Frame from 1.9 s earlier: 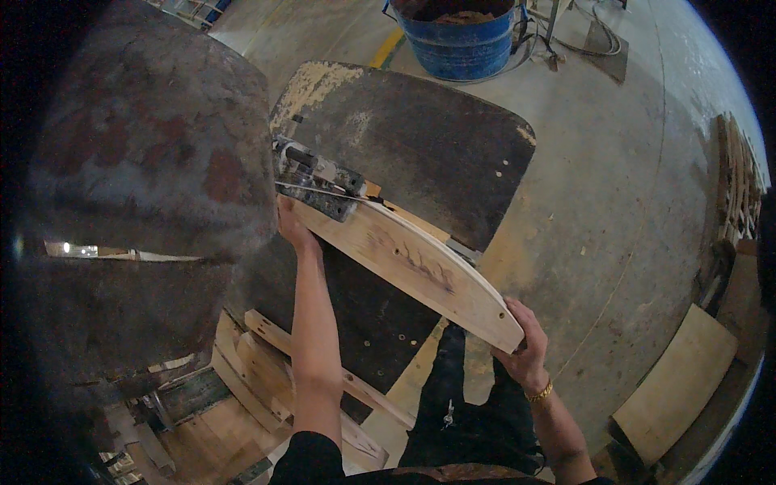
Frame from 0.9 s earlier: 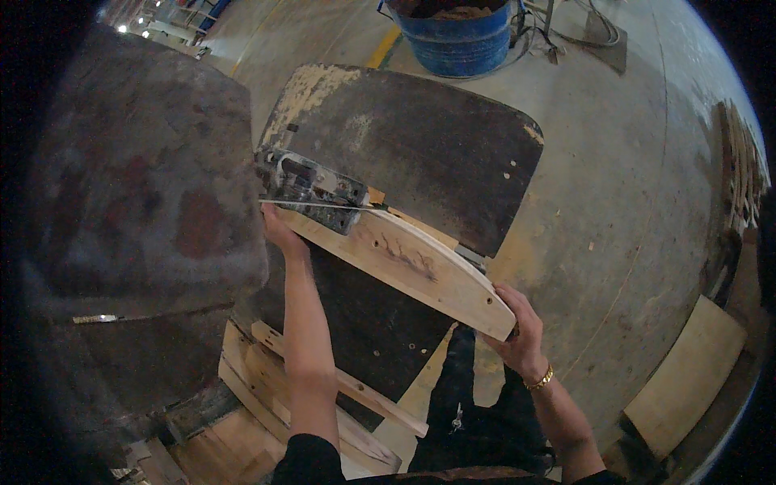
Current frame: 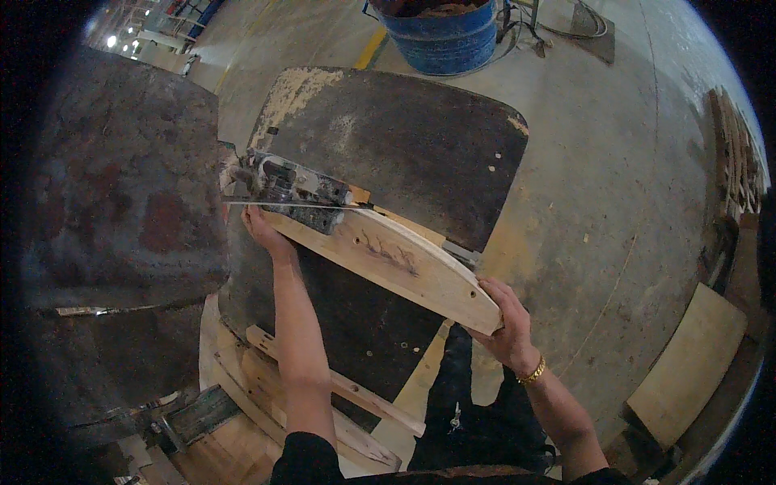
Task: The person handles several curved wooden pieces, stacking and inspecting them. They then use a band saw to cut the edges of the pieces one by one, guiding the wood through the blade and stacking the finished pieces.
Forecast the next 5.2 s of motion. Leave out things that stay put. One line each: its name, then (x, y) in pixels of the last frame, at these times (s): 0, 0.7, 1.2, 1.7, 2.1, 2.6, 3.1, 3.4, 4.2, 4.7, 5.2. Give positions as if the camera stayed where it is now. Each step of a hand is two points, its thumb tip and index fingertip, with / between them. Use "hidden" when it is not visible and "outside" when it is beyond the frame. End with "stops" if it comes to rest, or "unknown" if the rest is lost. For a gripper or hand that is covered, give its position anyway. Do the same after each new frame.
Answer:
wide wooden block with curved edge: (372, 252) (363, 250) (364, 249) (359, 249) (365, 248) (359, 248) (357, 244) (351, 244) stops
left hand: (249, 202)/(252, 195) (247, 198)/(249, 187) (247, 198)/(246, 189) (243, 195)/(244, 182) (250, 200)/(251, 189) (244, 198)/(243, 188) (246, 194)/(247, 185) (241, 196)/(241, 185) (237, 192)/(238, 182) stops
right hand: (468, 327)/(480, 284) (459, 325)/(470, 279) (462, 325)/(473, 282) (454, 322)/(464, 276) (464, 326)/(476, 286) (458, 325)/(468, 280) (454, 324)/(463, 277) (449, 323)/(458, 275) (441, 320)/(450, 270) (438, 320)/(446, 268) (435, 313)/(441, 264)

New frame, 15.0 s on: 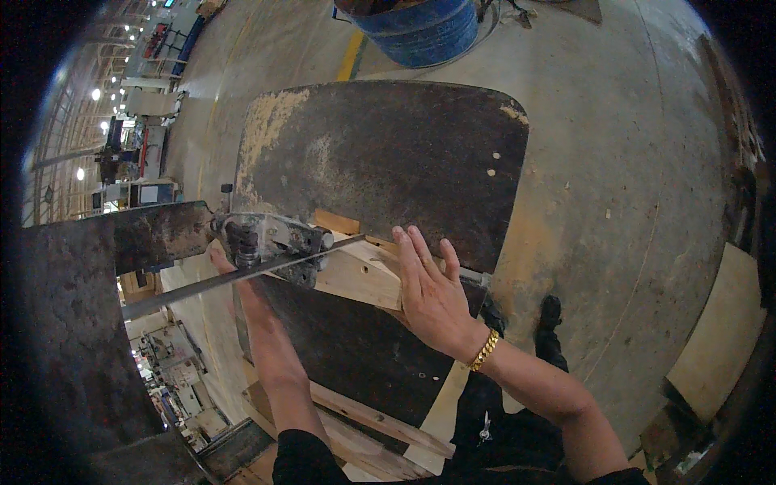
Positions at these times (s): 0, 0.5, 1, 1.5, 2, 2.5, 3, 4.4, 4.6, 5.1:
wide wooden block with curved edge: (337, 274) (340, 277) (350, 320) (380, 368) (364, 367) (369, 352) (336, 391) (362, 361) (363, 357) (393, 384)
narrow curved wooden slat with holes: (352, 409) (352, 409) (352, 409) (352, 409) (352, 409) (352, 409) (340, 408) (369, 327) (375, 321) (408, 358)
right hand: (405, 283)/(405, 238) (391, 281)/(396, 230) (443, 380)/(474, 317) (478, 412)/(484, 374) (472, 407)/(470, 377) (454, 395)/(451, 360) (455, 435)/(450, 413) (398, 349)/(392, 310) (400, 350)/(394, 309) (439, 376)/(437, 341)

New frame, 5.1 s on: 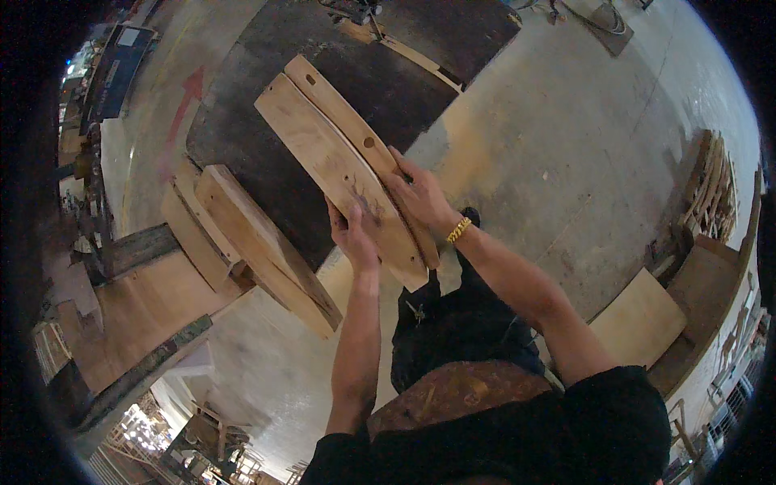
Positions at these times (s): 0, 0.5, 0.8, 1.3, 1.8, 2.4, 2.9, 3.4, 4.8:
wide wooden block with curved edge: (339, 176) (352, 208) (329, 214) (267, 197) (257, 204) (419, 311) (388, 312) (280, 153) hidden
narrow curved wooden slat with holes: (369, 145) (381, 182) (372, 170) (371, 98) (418, 73) (540, 241) (535, 258) (645, 28) hidden
left hand: (356, 201)/(336, 183) (388, 238)/(365, 224) (402, 268)/(373, 248) (416, 278)/(379, 259) (439, 289)/(402, 260) (438, 267)/(412, 229) (447, 282)/(415, 245) (483, 307)/(457, 247) unknown
right hand: (389, 176)/(395, 150) (414, 218)/(410, 190) (440, 250)/(430, 205) (485, 279)/(472, 203) (492, 276)/(498, 217) (487, 225)/(467, 174) (497, 254)/(474, 204) (604, 340)/(660, 237) unknown

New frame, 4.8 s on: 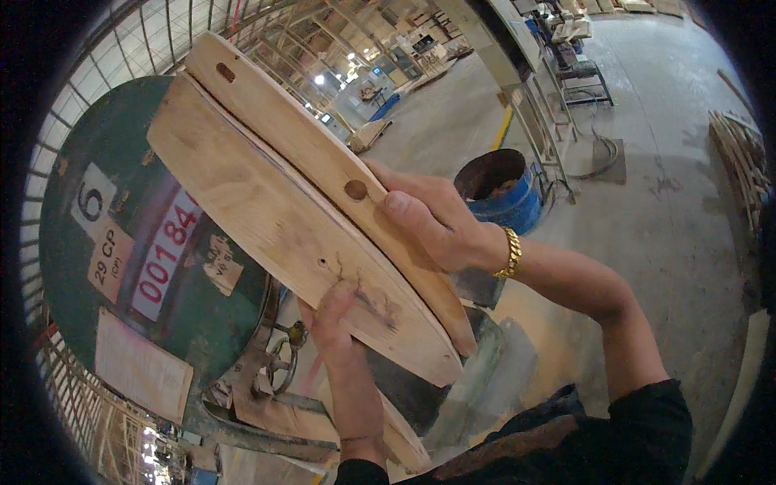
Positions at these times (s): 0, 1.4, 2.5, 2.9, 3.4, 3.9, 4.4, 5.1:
wide wooden block with curved edge: (297, 236) (296, 247) (317, 273) (327, 284) (396, 394) (402, 417) (408, 393) (403, 392)
narrow curved wooden slat with holes: (339, 176) (339, 198) (355, 229) (366, 239) (451, 345) (423, 374) stops
left hand: (338, 285)/(319, 252) (330, 297)/(311, 259) (382, 337)/(352, 309) (388, 342)/(366, 317) (424, 428)/(417, 415) (419, 434)/(408, 427) (427, 410)/(411, 402) (426, 416)/(411, 404)
right hand: (389, 203)/(359, 173) (383, 226)/(350, 202) (421, 282)/(385, 251) (430, 293)/(399, 263) (484, 368)/(477, 355) (439, 388)/(435, 372) (428, 385)/(426, 368) (433, 391)/(430, 369)

